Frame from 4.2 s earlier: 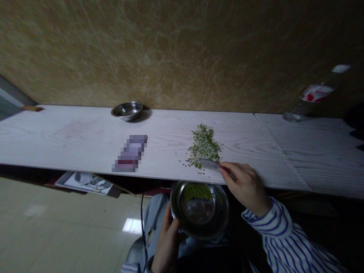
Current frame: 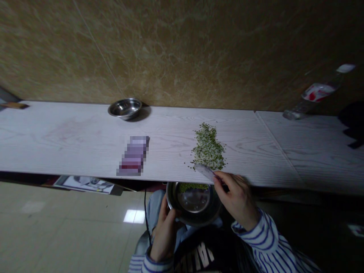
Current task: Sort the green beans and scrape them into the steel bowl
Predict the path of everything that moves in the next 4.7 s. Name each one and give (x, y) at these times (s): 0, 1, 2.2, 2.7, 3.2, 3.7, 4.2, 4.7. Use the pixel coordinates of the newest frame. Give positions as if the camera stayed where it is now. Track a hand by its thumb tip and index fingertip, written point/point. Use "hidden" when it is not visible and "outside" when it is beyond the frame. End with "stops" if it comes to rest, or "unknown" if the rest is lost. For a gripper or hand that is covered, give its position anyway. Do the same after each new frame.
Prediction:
small knife: (206, 171) (208, 168) (204, 167) (204, 164) (202, 162) (202, 168) (203, 168) (204, 163)
right hand: (217, 177)/(213, 175) (218, 174)/(214, 172) (215, 173)/(211, 171) (214, 170)/(211, 168) (210, 169)/(207, 167) (212, 173)/(209, 171) (212, 173)/(209, 172) (213, 169)/(210, 166)

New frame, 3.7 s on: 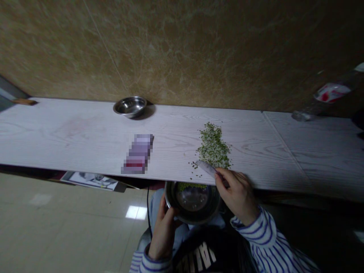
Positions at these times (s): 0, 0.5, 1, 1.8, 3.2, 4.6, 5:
small knife: (208, 168) (208, 169) (209, 164) (211, 159) (209, 164) (200, 166) (193, 169)
left hand: (178, 204)/(170, 187) (178, 204)/(169, 188) (177, 203)/(168, 187) (176, 204)/(168, 187) (177, 203)/(169, 187) (169, 205)/(162, 187) (174, 208)/(167, 190)
right hand: (217, 174)/(214, 173) (217, 174)/(214, 173) (218, 170)/(215, 167) (219, 165)/(217, 162) (219, 171)/(215, 169) (209, 172)/(206, 170) (203, 175)/(199, 172)

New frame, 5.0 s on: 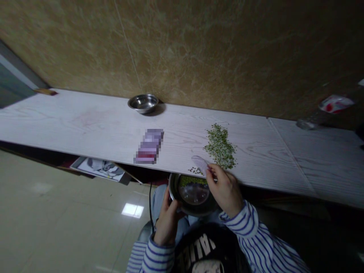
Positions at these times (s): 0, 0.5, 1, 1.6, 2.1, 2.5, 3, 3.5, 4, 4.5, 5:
large steel bowl: (195, 192) (186, 196) (204, 211) (211, 209) (216, 207) (218, 205) (218, 203) (223, 207) (224, 202) (223, 204) (220, 203)
small knife: (201, 163) (192, 175) (229, 175) (251, 169) (232, 169) (223, 158) (227, 148) (233, 155) (254, 155) (248, 167) (247, 167)
left hand: (180, 199)/(173, 183) (171, 208)/(164, 189) (183, 211)/(177, 194) (191, 205)/(184, 192) (196, 201)/(189, 190) (199, 197)/(193, 189) (202, 197)/(192, 189) (207, 205)/(194, 193) (209, 201)/(197, 188) (208, 206)/(196, 192) (204, 204)/(192, 190)
right hand: (209, 170)/(206, 167) (204, 181)/(200, 179) (239, 182)/(236, 177) (262, 178)/(259, 174) (245, 167)/(239, 167) (234, 156)/(228, 155) (237, 147)/(232, 147) (245, 155)/(240, 156) (266, 160)/(260, 157) (263, 172)/(257, 169) (259, 172)/(255, 169)

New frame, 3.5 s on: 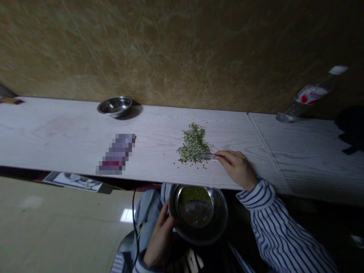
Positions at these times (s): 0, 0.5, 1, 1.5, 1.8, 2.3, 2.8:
small knife: (206, 155) (228, 153) (220, 168) (219, 167) (214, 169) (210, 165) (209, 171)
right hand: (217, 155)/(214, 156) (239, 158)/(235, 155) (234, 172)/(230, 169) (231, 173)/(227, 169) (227, 172)/(223, 170) (222, 170)/(219, 167) (222, 174)/(218, 173)

